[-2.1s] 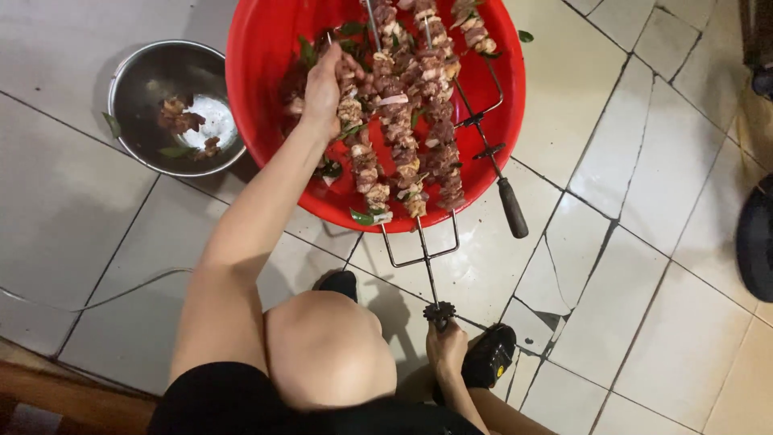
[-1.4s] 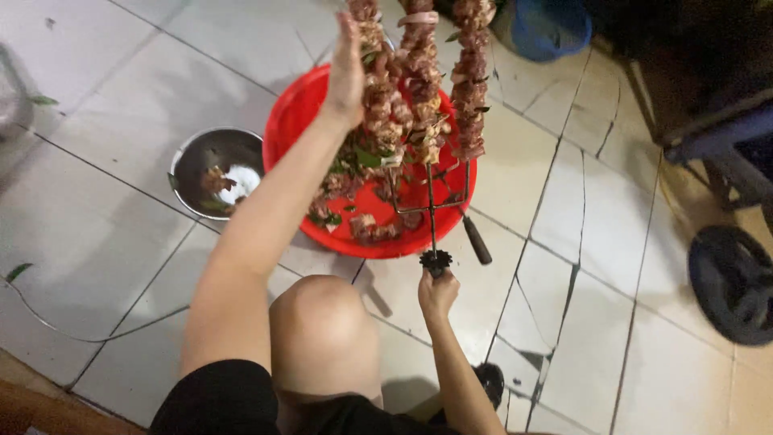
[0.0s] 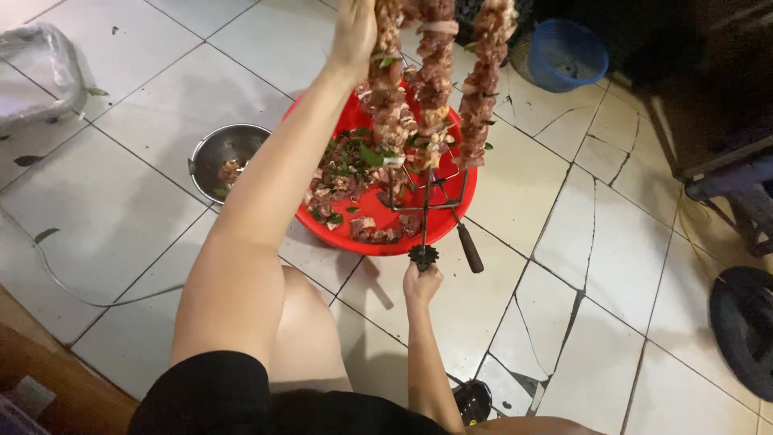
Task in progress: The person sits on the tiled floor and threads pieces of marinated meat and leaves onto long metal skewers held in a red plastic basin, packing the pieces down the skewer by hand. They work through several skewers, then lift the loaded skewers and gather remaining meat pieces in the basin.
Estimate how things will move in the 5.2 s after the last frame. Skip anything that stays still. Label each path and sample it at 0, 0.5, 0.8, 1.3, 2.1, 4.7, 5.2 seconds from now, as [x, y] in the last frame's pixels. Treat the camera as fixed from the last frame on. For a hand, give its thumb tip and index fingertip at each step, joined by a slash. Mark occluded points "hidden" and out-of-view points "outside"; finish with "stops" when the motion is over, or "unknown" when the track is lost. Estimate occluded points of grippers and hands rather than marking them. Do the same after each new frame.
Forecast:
three-pronged meat skewer with gear and steel handle: [431, 121] [434, 114] [434, 110] [433, 117] [423, 133] [432, 183] [435, 175]
left hand: outside [390, 24]/[408, 41] [387, 50]/[404, 41] [387, 53]/[376, 40] [411, 43]/[425, 39] unknown
right hand: [415, 255]/[419, 259] [418, 251]/[422, 255] [417, 249]/[423, 251] [418, 252]/[424, 254] [418, 259]/[420, 257] [457, 291]/[457, 291] [454, 291]/[459, 294]

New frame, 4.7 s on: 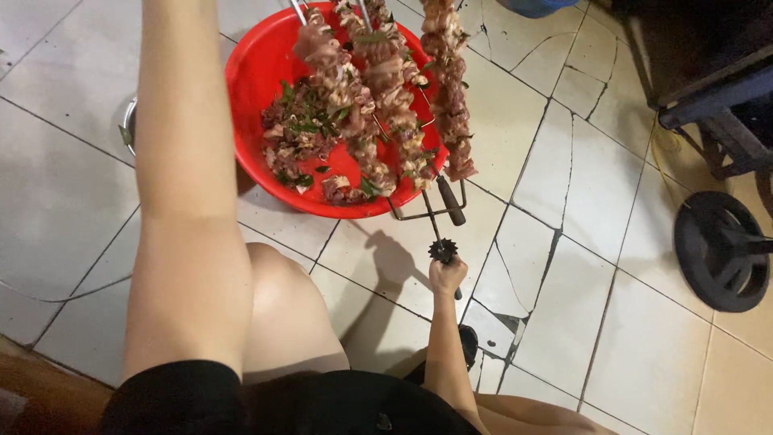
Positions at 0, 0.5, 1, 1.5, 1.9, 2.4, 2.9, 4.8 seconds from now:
three-pronged meat skewer with gear and steel handle: [408, 139] [412, 129] [416, 194] [417, 223] [413, 221] [414, 221] [413, 223] [408, 222]
right hand: [441, 253]/[442, 252] [439, 252]/[444, 254] [480, 323]/[485, 325] [509, 348]/[517, 349] [503, 342]/[507, 342] [503, 343]/[507, 344] stops

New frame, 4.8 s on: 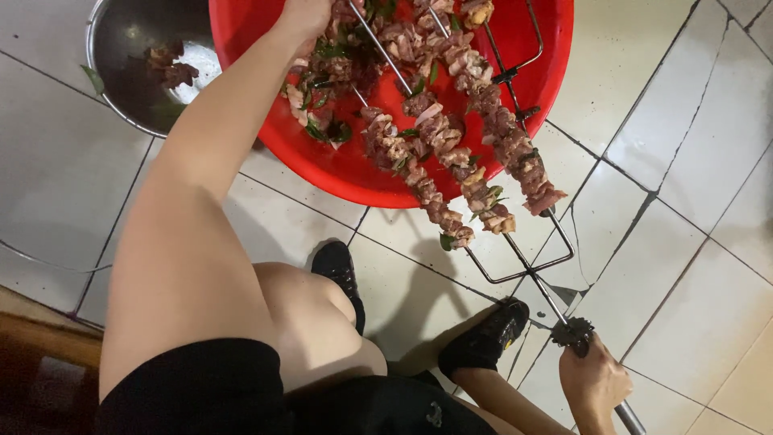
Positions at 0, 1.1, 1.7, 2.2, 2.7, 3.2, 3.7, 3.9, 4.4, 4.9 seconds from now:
three-pronged meat skewer with gear and steel handle: [469, 179] [485, 191] [477, 196] [484, 184] [483, 201] [478, 205] [471, 211] [471, 202] [474, 192] [475, 193]
piece of marinated meat: hidden hidden hidden hidden hidden hidden [380, 33] [357, 17] [345, 20] [352, 20]
left hand: outside/[352, 6] [399, 62]/[404, 51] outside outside [395, 41]/[395, 47] [407, 66]/[411, 52] [397, 64]/[390, 45] [363, 18]/[367, 16] [348, 11]/[352, 10] [349, 16]/[355, 16]
right hand: [581, 343]/[580, 353] [578, 357]/[583, 346] [575, 364]/[587, 352] [580, 358]/[587, 351] [580, 368]/[586, 355] [585, 368]/[588, 355] [581, 367]/[582, 353] [582, 365]/[587, 350] [582, 368]/[592, 362] [583, 372]/[596, 359]

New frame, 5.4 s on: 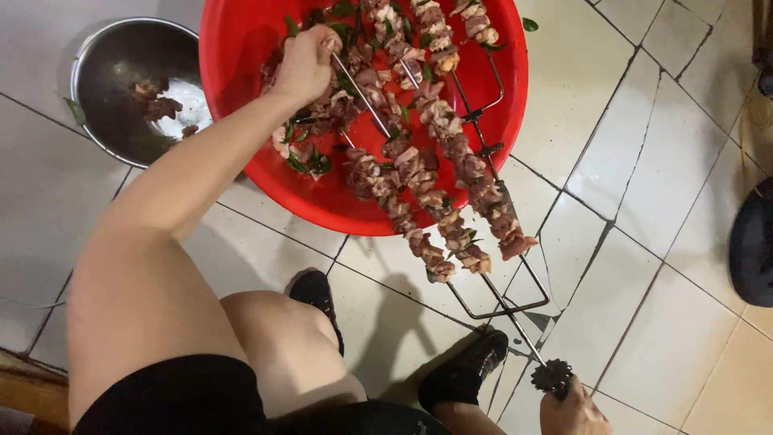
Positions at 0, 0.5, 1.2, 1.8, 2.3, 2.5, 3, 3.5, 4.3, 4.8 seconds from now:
three-pronged meat skewer with gear and steel handle: [444, 217] [439, 214] [443, 211] [447, 114] [405, 108] [414, 118] [451, 59] [448, 36] [455, 53] [455, 53]
pile of loose marinated meat and leaves: [316, 106] [316, 106] [316, 106] [316, 106] [316, 106] [316, 106] [316, 106] [316, 106] [310, 108] [290, 109]
left hand: [332, 48]/[342, 48] [334, 74]/[331, 56] [331, 39]/[338, 29] outside outside outside [413, 78]/[394, 43] [320, 105]/[317, 94] [358, 152]/[362, 137] [320, 169]/[326, 146]
right hand: [557, 389]/[564, 376] [544, 376]/[553, 364] [544, 374]/[551, 364] [501, 304]/[505, 301] [427, 284]/[434, 278] [432, 284]/[438, 281] [480, 261]/[491, 261] [506, 206]/[523, 210] [560, 368]/[578, 321] [522, 294]/[519, 245]

